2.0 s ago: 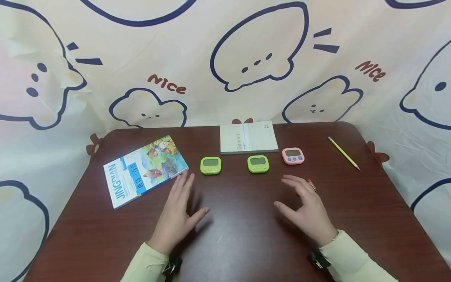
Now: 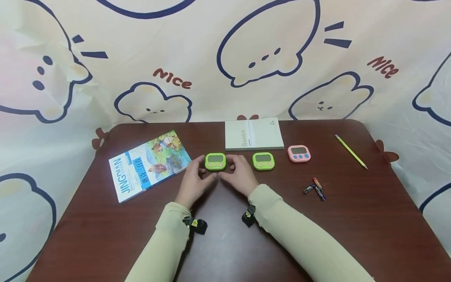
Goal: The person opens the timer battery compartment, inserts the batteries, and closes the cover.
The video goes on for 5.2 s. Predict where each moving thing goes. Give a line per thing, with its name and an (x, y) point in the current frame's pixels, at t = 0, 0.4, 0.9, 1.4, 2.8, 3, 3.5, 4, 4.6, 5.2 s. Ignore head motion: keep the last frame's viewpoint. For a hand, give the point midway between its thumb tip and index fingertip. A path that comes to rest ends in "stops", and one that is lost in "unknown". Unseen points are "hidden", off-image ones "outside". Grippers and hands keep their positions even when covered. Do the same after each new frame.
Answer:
green digital timer: (216, 161) (215, 160) (215, 161) (217, 163) (238, 176) (240, 178) (242, 179) (244, 178) (241, 183) (241, 183)
left hand: (206, 165) (207, 161) (207, 162) (208, 164) (229, 178) (231, 180) (234, 181) (233, 179) (232, 180) (233, 185)
right hand: (218, 165) (217, 161) (216, 162) (218, 163) (240, 178) (241, 179) (243, 180) (245, 178) (244, 181) (244, 182)

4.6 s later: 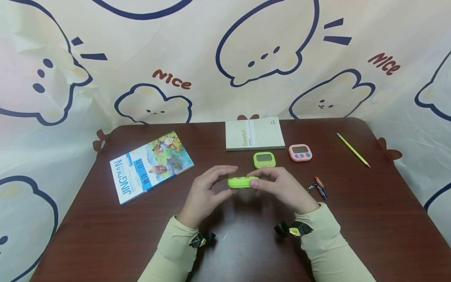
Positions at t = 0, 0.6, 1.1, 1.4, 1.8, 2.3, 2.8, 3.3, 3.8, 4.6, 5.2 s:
green digital timer: (242, 183) (241, 183) (241, 179) (241, 179) (242, 179) (245, 180) (244, 181) (244, 183) (248, 187) stops
left hand: (232, 180) (233, 185) (231, 183) (231, 182) (233, 182) (236, 181) (237, 182) (238, 184) (242, 187) (243, 190) (244, 191)

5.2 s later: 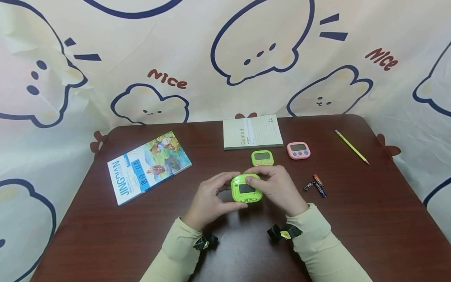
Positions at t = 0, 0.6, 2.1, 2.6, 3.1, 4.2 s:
green battery cover: (245, 178) (246, 174) (260, 171) (273, 184) (280, 203) (282, 211)
left hand: (241, 190) (240, 189) (234, 186) stops
right hand: (241, 178) (242, 175) (261, 172) (275, 185) (280, 205) (293, 199)

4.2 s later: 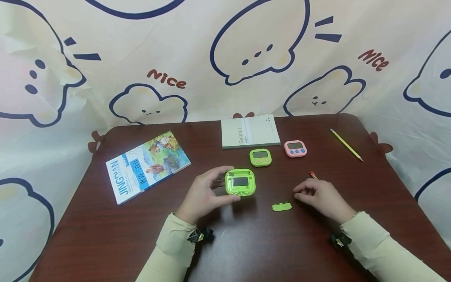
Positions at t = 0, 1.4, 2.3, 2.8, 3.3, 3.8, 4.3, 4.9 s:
red and orange battery: (313, 175) (317, 175) (293, 170) (265, 172) (247, 176) stops
right hand: (291, 195) (313, 177) (289, 173) (266, 175) (247, 174) (254, 171) (250, 177) (250, 174)

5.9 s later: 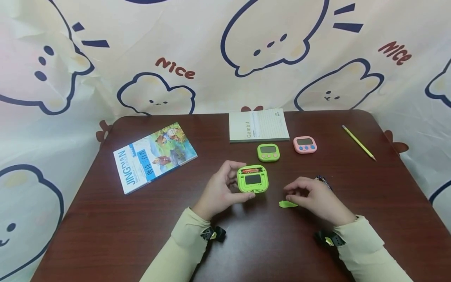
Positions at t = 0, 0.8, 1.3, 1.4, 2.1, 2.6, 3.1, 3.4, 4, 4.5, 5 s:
green battery cover: (288, 204) (281, 191) (272, 166) (270, 165) (252, 168) (251, 169) (248, 168) (247, 167) (251, 166) hidden hidden
right hand: (281, 195) (282, 194) (275, 167) (273, 165) (255, 166) (251, 170) (249, 180) stops

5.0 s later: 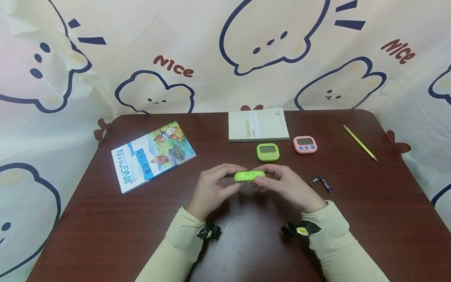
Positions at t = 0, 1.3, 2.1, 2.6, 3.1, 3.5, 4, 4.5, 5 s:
green digital timer: (249, 176) (251, 177) (250, 177) (246, 174) (246, 174) (244, 172) (234, 167) (228, 155) (226, 150)
left hand: (240, 177) (243, 174) (245, 178) (241, 175) (240, 175) (238, 173) (225, 167) (220, 155) (218, 150)
right hand: (248, 177) (251, 171) (251, 168) (246, 175) (247, 175) (245, 174) (235, 168) (230, 156) (226, 150)

